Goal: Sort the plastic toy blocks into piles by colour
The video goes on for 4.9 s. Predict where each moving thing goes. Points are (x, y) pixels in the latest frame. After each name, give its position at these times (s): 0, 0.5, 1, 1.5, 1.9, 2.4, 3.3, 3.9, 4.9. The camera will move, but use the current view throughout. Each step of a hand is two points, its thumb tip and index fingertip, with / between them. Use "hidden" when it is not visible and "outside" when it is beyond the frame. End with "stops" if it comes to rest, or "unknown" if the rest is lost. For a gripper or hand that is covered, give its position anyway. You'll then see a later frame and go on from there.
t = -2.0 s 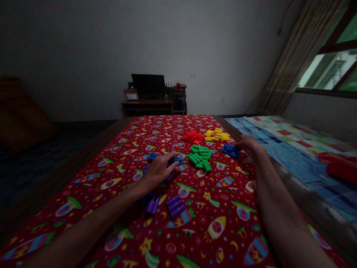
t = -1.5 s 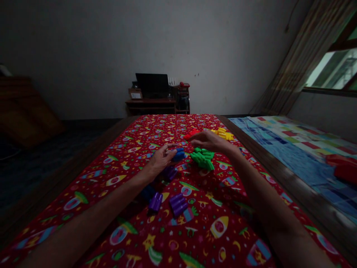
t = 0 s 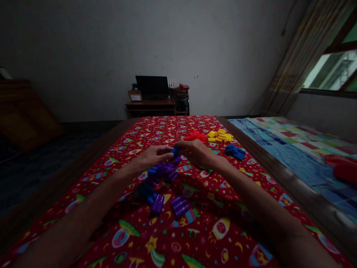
blue toy block: (175, 151) (227, 152) hidden hidden hidden hidden hidden hidden hidden
blue toy block: (144, 188) (144, 188) (141, 191) (156, 176) (212, 139) (233, 148) hidden hidden hidden
blue toy block: (153, 171) (153, 171) (153, 171) (153, 171) (153, 171) (153, 167) (218, 142) hidden hidden
blue toy block: (151, 197) (151, 197) (151, 197) (151, 197) (151, 197) (151, 197) (153, 195) (159, 171) hidden
left hand: (175, 154)/(176, 153) (163, 144)/(164, 145) (145, 194)/(153, 184) (160, 173)/(162, 169) (155, 162)/(155, 161) (152, 172)/(150, 167) (150, 200)/(159, 190) (161, 177)/(160, 176) (172, 183)/(178, 169)
right hand: (181, 151)/(175, 149) (231, 153)/(230, 155) (227, 149)/(229, 149) (164, 185)/(159, 162) (211, 142)/(208, 135) (236, 143)/(236, 147) (218, 141)/(218, 144) (223, 141)/(222, 146) (236, 144)/(238, 147)

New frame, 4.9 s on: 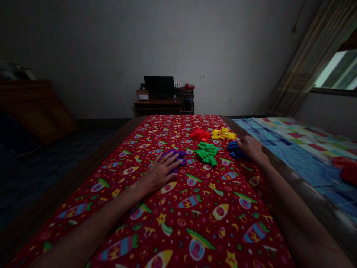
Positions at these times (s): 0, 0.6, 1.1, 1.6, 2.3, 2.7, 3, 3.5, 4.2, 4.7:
purple three-barrel toy block: hidden (168, 171) (168, 171) (168, 171) (215, 164) (226, 166) (236, 169) (236, 169) hidden hidden
left hand: (177, 174)/(182, 162) (156, 153)/(161, 150) (159, 155)/(165, 156) (158, 154)/(164, 154) stops
right hand: (237, 141)/(239, 145) (179, 172)/(176, 171) (224, 164)/(219, 161) (183, 171)/(181, 166) (208, 166)/(207, 162) (222, 163)/(220, 162) (179, 159)/(175, 158) (197, 160)/(195, 163) (213, 160)/(210, 163) (178, 167)/(176, 162)

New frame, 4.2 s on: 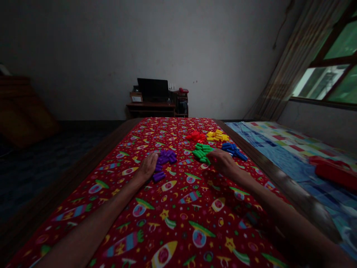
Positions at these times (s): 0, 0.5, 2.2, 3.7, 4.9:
left hand: (157, 154)/(161, 154) (157, 154)/(161, 154) (156, 154)/(161, 154) (176, 163)/(174, 154) (177, 176)/(176, 168)
right hand: (210, 159)/(208, 162) (177, 167)/(175, 163) unknown

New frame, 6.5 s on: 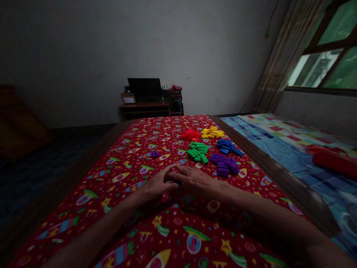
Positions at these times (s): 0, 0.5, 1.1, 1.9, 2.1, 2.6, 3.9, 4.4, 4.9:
purple two-barrel toy block: (172, 177) (211, 157) hidden hidden hidden hidden hidden hidden hidden
left hand: (178, 185)/(179, 166) (176, 177)/(178, 181) (175, 179)/(178, 181) (174, 180)/(178, 182) (174, 179)/(178, 182) (162, 162)/(167, 160) (182, 167)/(187, 167) (180, 166)/(185, 166) (116, 166)/(122, 163)
right hand: (180, 184)/(170, 178) (213, 161)/(215, 164) (231, 154)/(228, 154) (217, 148)/(220, 153) (210, 159)/(212, 164) (214, 149)/(212, 153) unknown

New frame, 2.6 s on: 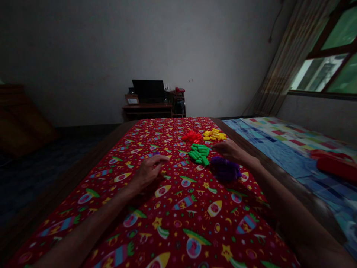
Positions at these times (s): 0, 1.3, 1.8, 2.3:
left hand: (163, 162)/(168, 161) (183, 168)/(188, 168) (181, 167)/(186, 167) (118, 165)/(124, 163)

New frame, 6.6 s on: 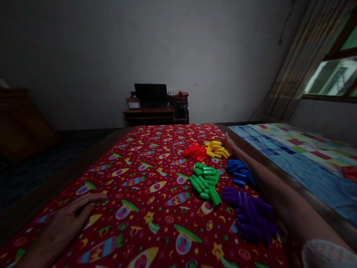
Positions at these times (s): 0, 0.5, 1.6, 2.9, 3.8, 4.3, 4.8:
pile of red toy blocks: (195, 152) (167, 164) hidden (124, 209) hidden hidden (120, 199)
pile of yellow toy blocks: (216, 150) (182, 162) hidden (101, 209) (80, 221) (71, 220) (110, 194)
pile of green toy blocks: (205, 182) (202, 187) hidden (143, 215) (132, 191) (126, 179) (135, 178)
pile of blue toy blocks: (239, 173) (219, 183) hidden (146, 169) (145, 173) (145, 173) (152, 168)
pile of purple toy blocks: (252, 215) (246, 217) hidden (126, 189) (137, 181) (140, 176) (142, 177)
left hand: (95, 201)/(105, 199) (98, 203)/(107, 201) (98, 203)/(113, 199) (87, 195)/(101, 183) (139, 261)/(155, 219) (135, 208)/(150, 195) (117, 178)/(118, 169)
right hand: (225, 131)/(212, 137) (171, 146)/(163, 153) unknown

